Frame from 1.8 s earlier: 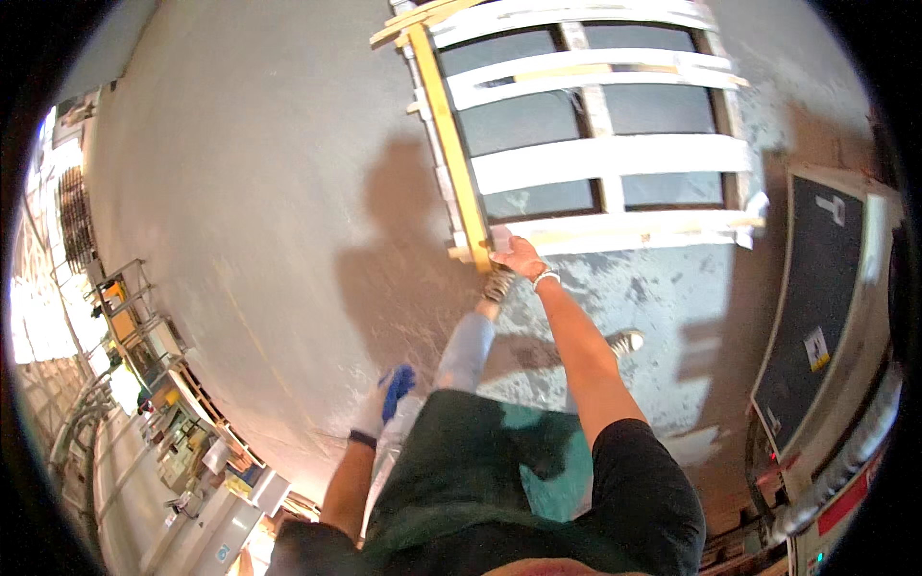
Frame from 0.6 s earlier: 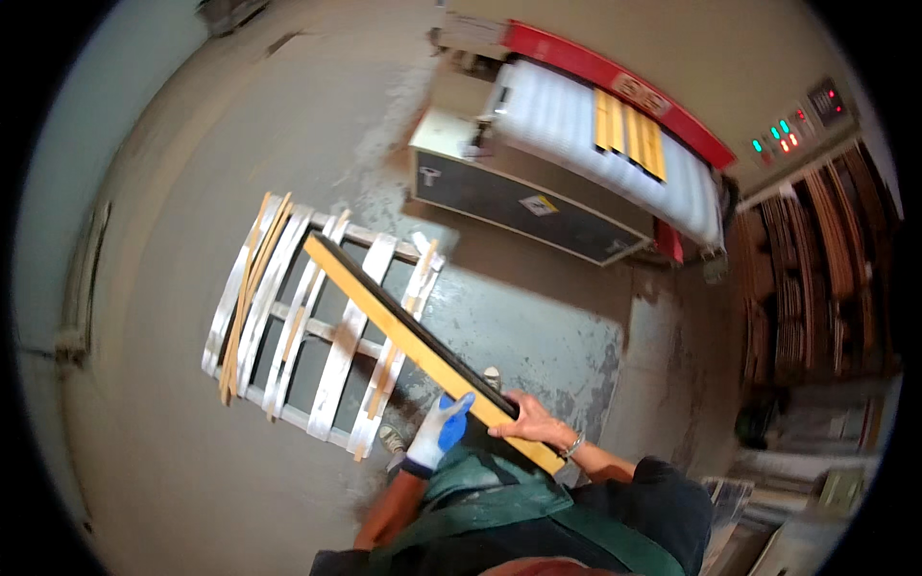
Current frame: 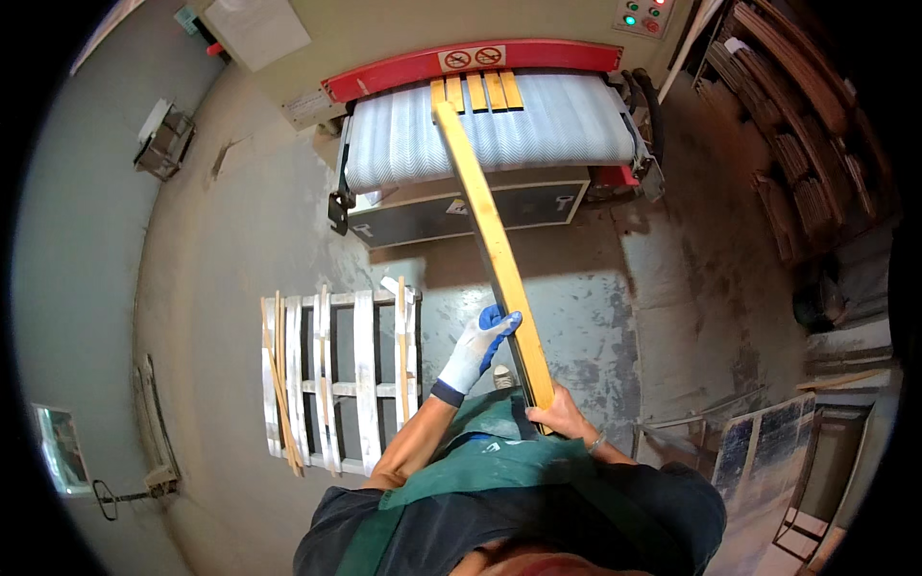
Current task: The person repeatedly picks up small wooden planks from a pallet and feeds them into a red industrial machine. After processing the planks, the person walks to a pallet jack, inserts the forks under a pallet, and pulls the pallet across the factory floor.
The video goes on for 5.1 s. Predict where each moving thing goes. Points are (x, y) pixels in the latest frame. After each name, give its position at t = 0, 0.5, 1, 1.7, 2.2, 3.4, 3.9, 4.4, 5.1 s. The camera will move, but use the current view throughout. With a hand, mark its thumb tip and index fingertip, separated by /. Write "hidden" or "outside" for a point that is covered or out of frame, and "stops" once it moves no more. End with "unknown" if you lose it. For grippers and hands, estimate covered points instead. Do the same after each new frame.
bundle of yellow wooden planks: (500, 259) (495, 241) (503, 222) (508, 184) (507, 179) (494, 143) (494, 143) hidden hidden
left hand: (514, 320)/(514, 317) (493, 357)/(501, 347) (484, 333)/(487, 337) (460, 275)/(476, 273) (459, 245)/(481, 244) (411, 503)/(424, 496) (405, 554)/(415, 548) (494, 569)/(494, 566) outside
right hand: (528, 410)/(531, 384) (513, 368)/(512, 359) (521, 338)/(520, 330) (545, 286)/(536, 275) (565, 260)/(554, 248) (515, 386)/(516, 388) (491, 429)/(494, 423) (373, 458)/(379, 457) (358, 543)/(359, 539)

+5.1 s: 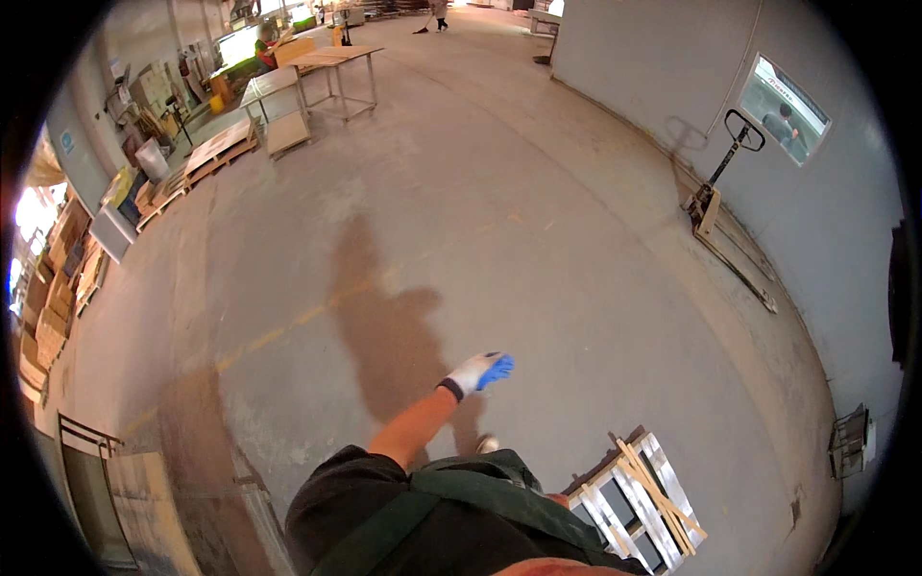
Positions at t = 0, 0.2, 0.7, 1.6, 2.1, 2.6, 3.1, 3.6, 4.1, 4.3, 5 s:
pallet jack with black handle: (707, 213) (707, 213) (707, 213) (707, 213) (707, 213) (707, 213) (707, 213) (730, 142) (735, 141) (733, 141) (725, 132)
left hand: (508, 359)/(515, 365) (538, 325)/(542, 336) (478, 266)/(486, 274) (606, 50)/(605, 41) (611, 55)/(607, 51) (629, 54)/(627, 52) (673, 57)/(679, 53) (709, 86)/(716, 84) (746, 130)/(751, 131) (745, 130)/(750, 132) (708, 121)/(710, 124)
right hand: (543, 502)/(544, 504) (571, 478)/(570, 482) (610, 352)/(608, 354) (644, 272)/(645, 275) (663, 187)/(662, 188) (662, 196)/(663, 199) (677, 185)/(677, 188) (740, 142)/(745, 143) (766, 154)/(769, 151) (766, 155)/(768, 152) (726, 147)/(727, 146)

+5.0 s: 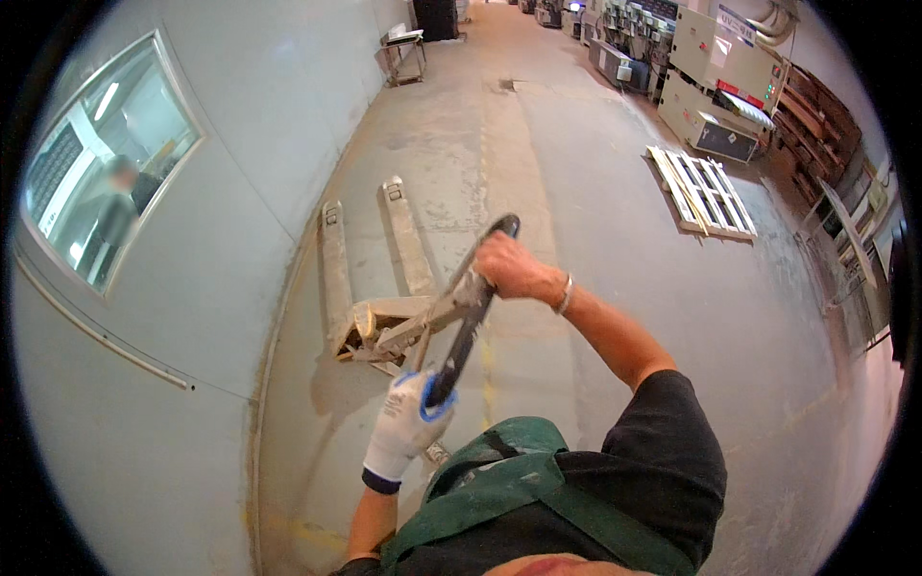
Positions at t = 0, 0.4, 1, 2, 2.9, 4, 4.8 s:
pallet jack with black handle: (389, 320) (447, 350) (397, 399) (526, 465) (558, 520) (533, 536) outside
left hand: (450, 399)/(440, 387) (499, 503)/(480, 501) (423, 548)/(409, 544) outside/(264, 572) outside outside outside
right hand: (492, 279)/(489, 278) (532, 417)/(535, 415) (489, 489)/(488, 482) (493, 538)/(504, 537) (482, 507)/(500, 505) (305, 504)/(299, 494) (310, 534)/(291, 543)

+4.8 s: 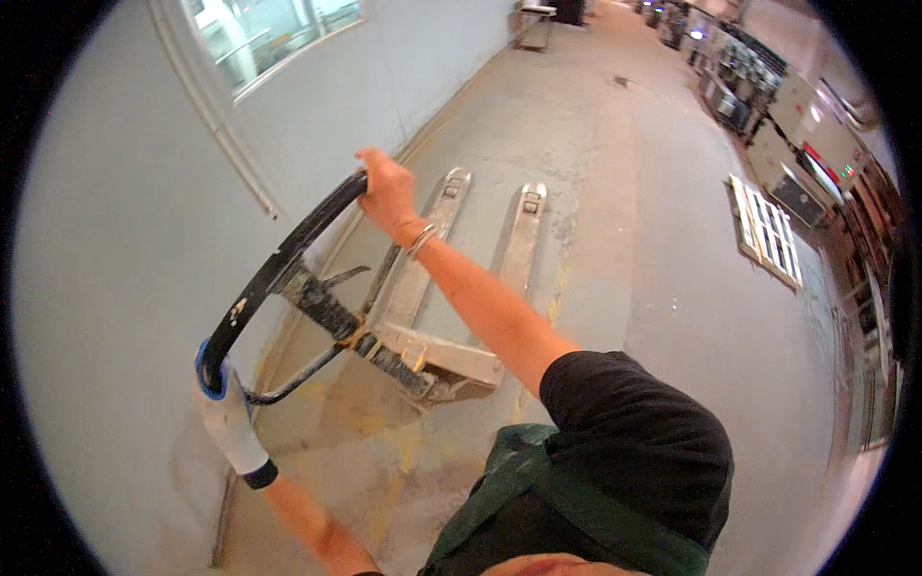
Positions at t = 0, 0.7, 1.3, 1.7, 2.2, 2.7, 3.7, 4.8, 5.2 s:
pallet jack with black handle: (425, 357) (439, 373) (406, 424) (402, 473) (379, 492) (331, 494) (401, 523) (431, 393) (418, 312)
left hand: (232, 365)/(217, 350) (203, 335)/(200, 337) (200, 326)/(202, 317) (193, 342)/(198, 331) (184, 346)/(187, 334) (182, 338)/(188, 331) (157, 312)/(172, 292) (304, 237)/(314, 229) (332, 186)/(339, 186)
right hand: (367, 185)/(363, 158) (381, 226)/(367, 203) (385, 274)/(371, 253) (390, 327)/(376, 306) (374, 375)/(353, 363) (376, 369)/(359, 356) (328, 506)/(309, 523) (434, 220)/(439, 212) (416, 181)/(418, 176)

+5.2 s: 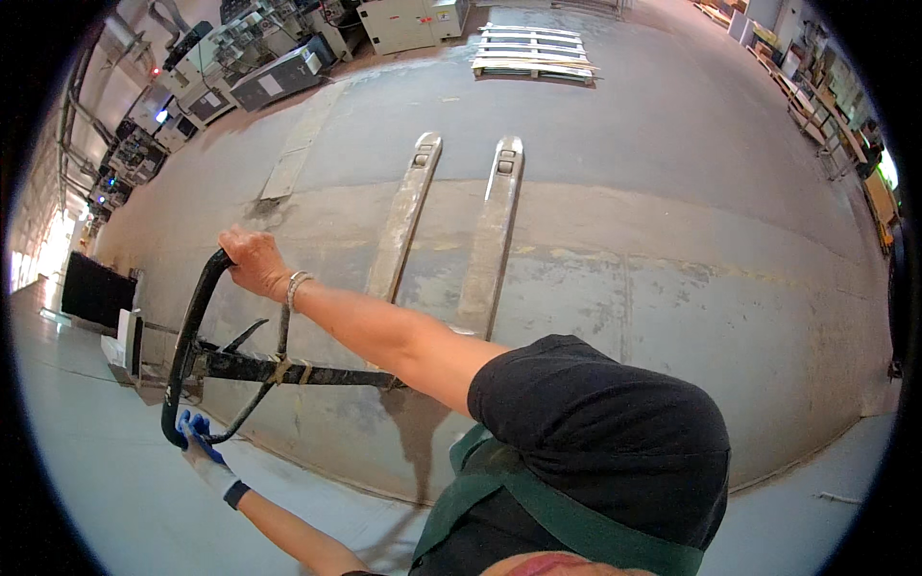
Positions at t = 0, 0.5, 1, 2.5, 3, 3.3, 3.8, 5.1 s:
pallet jack with black handle: (411, 360) (319, 358) (294, 333) (270, 317) (257, 326) (256, 320) (249, 325) (194, 456)
left hand: (182, 417)/(186, 409) (183, 337)/(189, 333) (202, 271)/(208, 266) (276, 222)/(287, 219) (257, 245)/(267, 239) (245, 250)/(254, 248) (216, 305)/(223, 304) (198, 484)/(195, 480)
right hand: (235, 258)/(232, 245) (234, 281)/(231, 278) (238, 284)/(234, 280) (267, 338)/(268, 341) (254, 347)/(256, 353) (262, 345)/(267, 352) (287, 326)/(286, 330) (239, 529)/(244, 531)

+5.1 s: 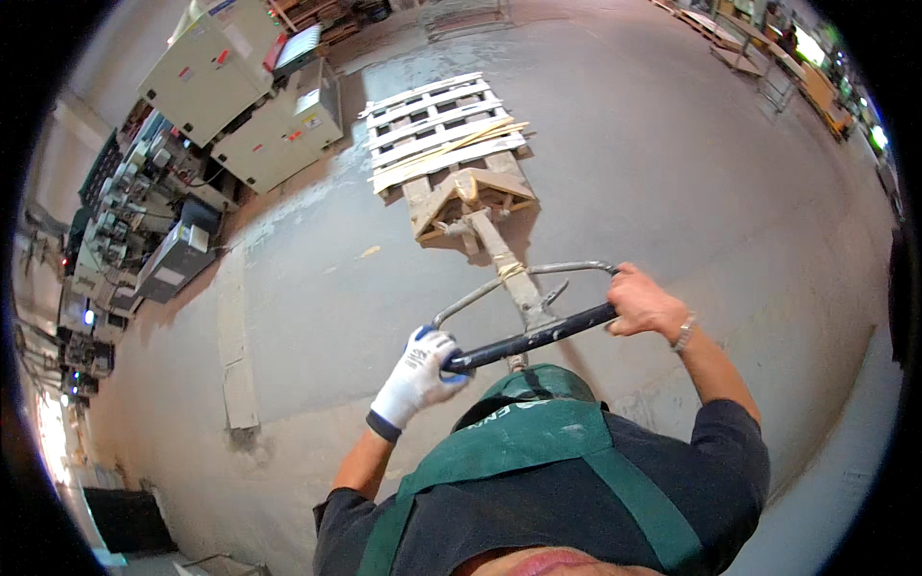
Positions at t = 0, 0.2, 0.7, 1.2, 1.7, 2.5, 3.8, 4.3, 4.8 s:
pallet jack with black handle: (471, 209) (465, 121) (488, 99) (504, 99) (486, 98) (503, 84) (506, 72) (499, 93) (509, 65)
left hand: (465, 369)/(456, 358) (471, 310)/(460, 303) (458, 215)/(445, 211) (478, 255)/(465, 254) (484, 279)/(477, 274) (476, 230)/(459, 231) (472, 203)/(459, 202) (490, 275)/(484, 270) (467, 194)/(457, 194)
right hand: (616, 328)/(625, 310) (572, 294)/(578, 288) (551, 189)/(549, 181) (569, 230)/(567, 223) (568, 255)/(563, 250) (568, 200)/(566, 194) (563, 176)/(566, 170) (575, 246)/(572, 238) (564, 154)/(565, 147)

